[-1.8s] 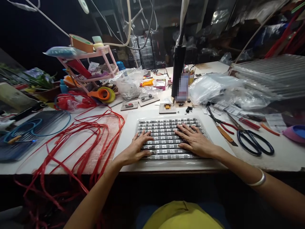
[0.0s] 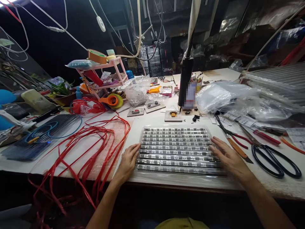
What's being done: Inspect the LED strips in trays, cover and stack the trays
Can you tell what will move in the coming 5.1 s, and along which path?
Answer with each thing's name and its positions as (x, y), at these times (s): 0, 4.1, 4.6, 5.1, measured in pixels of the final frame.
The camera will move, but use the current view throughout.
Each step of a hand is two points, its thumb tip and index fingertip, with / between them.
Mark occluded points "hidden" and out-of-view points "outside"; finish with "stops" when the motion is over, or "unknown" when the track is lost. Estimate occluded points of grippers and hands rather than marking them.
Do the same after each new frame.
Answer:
clear ribbed plastic tray: (177, 151) (211, 159) (211, 159) (274, 153)
clear ribbed plastic tray: (177, 154) (177, 154) (177, 154) (184, 149)
batch of black LED strips: (177, 151) (177, 151) (177, 151) (184, 147)

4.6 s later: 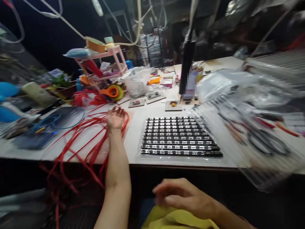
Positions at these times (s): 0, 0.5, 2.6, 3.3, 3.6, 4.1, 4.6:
clear ribbed plastic tray: (248, 140) (269, 132) hidden (177, 132) (174, 133) (183, 157) (178, 117)
clear ribbed plastic tray: (179, 138) (184, 133) (180, 137) (175, 137) (172, 136) (182, 161) (176, 124)
batch of black LED strips: (179, 135) (184, 131) (180, 135) (175, 135) (172, 135) (181, 159) (176, 121)
left hand: (112, 106)/(117, 105) (170, 152)/(177, 144) (126, 134)/(132, 131) (145, 136)/(144, 127) (148, 138)/(146, 126) (135, 164)/(143, 152) (132, 125)/(135, 121)
right hand: (169, 204)/(156, 193) (298, 181)/(259, 183) unknown

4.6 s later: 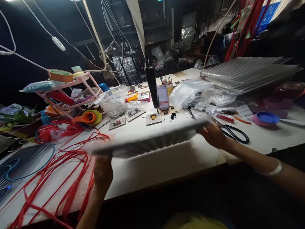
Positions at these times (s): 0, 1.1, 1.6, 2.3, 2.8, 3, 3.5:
clear ribbed plastic tray: (152, 135) (159, 160) (162, 154) (159, 154) (160, 153) (159, 153) (159, 159)
clear ribbed plastic tray: (152, 142) (159, 154) (132, 156) (87, 159) stops
batch of black LED strips: (152, 139) (159, 157) (162, 151) (158, 152) (159, 151) (159, 150) (158, 157)
left hand: (109, 155)/(114, 148) (125, 160)/(124, 156) unknown
right hand: (198, 128)/(193, 127) (191, 144)/(186, 137) (204, 142)/(198, 136) (196, 158)/(196, 138) (183, 135)/(182, 125) (189, 137)/(187, 128) (196, 139)/(194, 135)

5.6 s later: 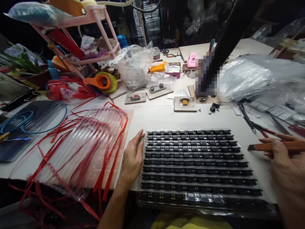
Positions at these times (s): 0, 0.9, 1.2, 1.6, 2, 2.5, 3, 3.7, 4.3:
clear ribbed plastic tray: (198, 169) (195, 168) (192, 165) (190, 165) (191, 163) (194, 164) (196, 163) (194, 153) (193, 153)
batch of black LED strips: (197, 165) (194, 166) (191, 162) (189, 162) (190, 160) (194, 161) (195, 160) (193, 150) (193, 150)
orange utility knife: (276, 147) (267, 146) (267, 144) (271, 144) (281, 142) (280, 163) (282, 161) (277, 157) (275, 157)
left hand: (142, 142)/(142, 130) (147, 168)/(142, 151) (149, 165)/(143, 147) (149, 165)/(144, 147) (151, 165)/(145, 146) (157, 188)/(147, 157) (161, 195)/(149, 160) (162, 181)/(151, 154) (164, 182)/(147, 153)
right hand: (268, 139)/(277, 134) (262, 140)/(272, 132) (266, 140)/(271, 132) (266, 141)/(274, 129) (271, 141)/(287, 130) (272, 155)/(275, 148) (270, 152)/(274, 145) (280, 151)/(265, 143) (270, 150)/(265, 141)

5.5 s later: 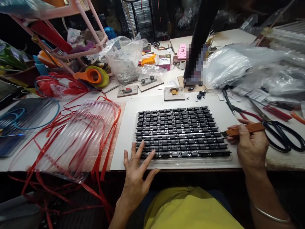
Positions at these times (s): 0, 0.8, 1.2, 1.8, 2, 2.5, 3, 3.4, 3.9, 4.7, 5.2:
orange utility knife: (243, 130) (242, 130) (243, 130) (252, 135) (249, 135) (248, 135) (247, 135) (248, 135) (234, 121) (216, 121) (215, 122)
left hand: (152, 166)/(155, 151) (151, 162)/(137, 141) (151, 163)/(138, 142) (154, 160)/(142, 140) (154, 160)/(141, 140) (145, 162)/(132, 146) (164, 158)/(155, 140) (186, 156)/(185, 137) (211, 156)/(207, 140) stops
right hand: (240, 125)/(238, 119) (237, 125)/(237, 119) (236, 126)/(238, 118) (244, 130)/(246, 124) (243, 129)/(245, 122) (243, 130)/(245, 122) (246, 130)/(242, 124) (248, 130)/(242, 125) (233, 119)/(227, 111) (212, 121)/(211, 115) (211, 122)/(210, 116)

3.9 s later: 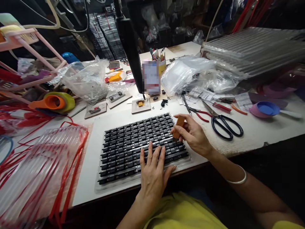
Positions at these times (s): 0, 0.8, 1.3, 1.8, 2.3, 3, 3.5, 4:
orange utility knife: (178, 127) (169, 129) (169, 130) (178, 123) (202, 133) (203, 134) (200, 136) (200, 136)
left hand: (172, 162)/(166, 148) (171, 163)/(166, 148) (173, 163)/(166, 148) (172, 163)/(166, 148) (170, 163)/(168, 147) (155, 167)/(150, 149) (131, 175)/(119, 157) (123, 179)/(108, 161)
right hand: (175, 127)/(174, 119) (165, 130)/(166, 124) (165, 131)/(165, 125) (176, 121)/(177, 113) (201, 131)/(204, 124) (202, 131)/(205, 124) (197, 134)/(202, 126) (196, 135)/(201, 126)

